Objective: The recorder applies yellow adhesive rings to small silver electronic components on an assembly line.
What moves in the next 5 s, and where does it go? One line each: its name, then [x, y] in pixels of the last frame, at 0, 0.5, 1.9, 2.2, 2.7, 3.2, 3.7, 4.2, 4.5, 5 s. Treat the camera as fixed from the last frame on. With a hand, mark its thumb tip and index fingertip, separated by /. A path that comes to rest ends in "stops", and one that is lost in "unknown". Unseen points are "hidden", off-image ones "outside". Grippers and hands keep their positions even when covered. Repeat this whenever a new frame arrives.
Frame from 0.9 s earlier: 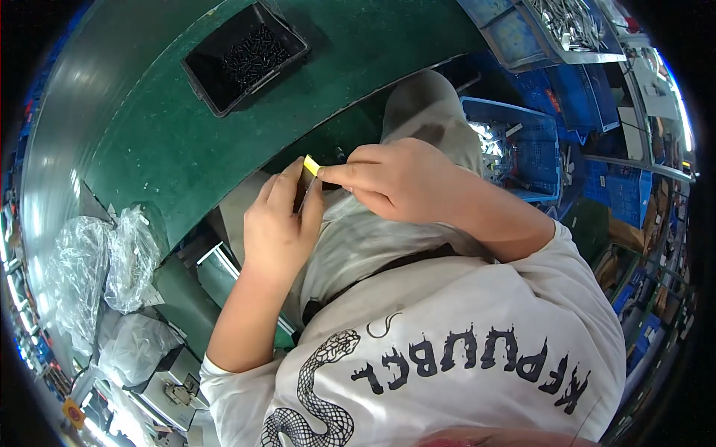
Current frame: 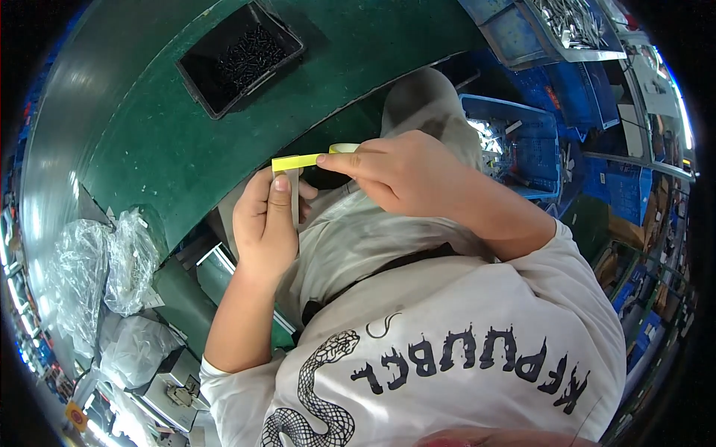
yellow tape roll: [346, 151] [358, 155] outside [353, 18] stops
flat silver metal strip: [289, 194] [309, 216] [255, 113] [267, 187] [466, 153] hidden hidden hidden hidden hidden
left hand: [282, 176]/[300, 173] [309, 179]/[319, 187] [226, 34]/[240, 49] [229, 102]/[267, 125] [459, 197]/[448, 89] [562, 245]/[544, 182] [336, 215]/[333, 235] [351, 201]/[349, 187] [325, 200]/[321, 189] [285, 184]/[318, 177]
right hand: [358, 175]/[324, 160] [364, 186]/[337, 176] [327, 10]/[308, 7] [362, 77]/[349, 67] [462, 161]/[457, 154] [588, 61]/[589, 57] outside outside unknown

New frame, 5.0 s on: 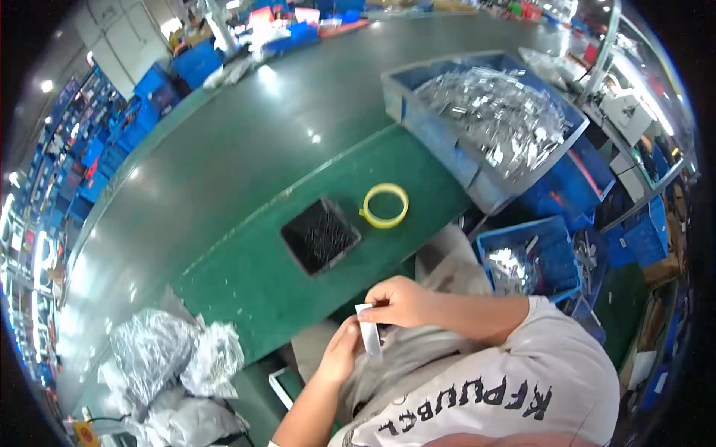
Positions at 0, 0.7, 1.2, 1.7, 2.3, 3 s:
yellow tape roll: [385, 206] [403, 222] [383, 303] [380, 305] [381, 308] [379, 311]
flat silver metal strip: [368, 331] [354, 330] [364, 331] [364, 335] [361, 334] [363, 352]
left hand: [350, 321]/[371, 318] [338, 313]/[364, 318] [357, 318]/[368, 326] [361, 320]/[371, 328] [363, 318]/[374, 329] [364, 323]/[369, 337]
right hand: [365, 313]/[375, 314] [410, 238]/[409, 233] [394, 314]/[395, 310] [390, 317]/[390, 310] [390, 322]/[388, 313] [386, 326]/[383, 315]

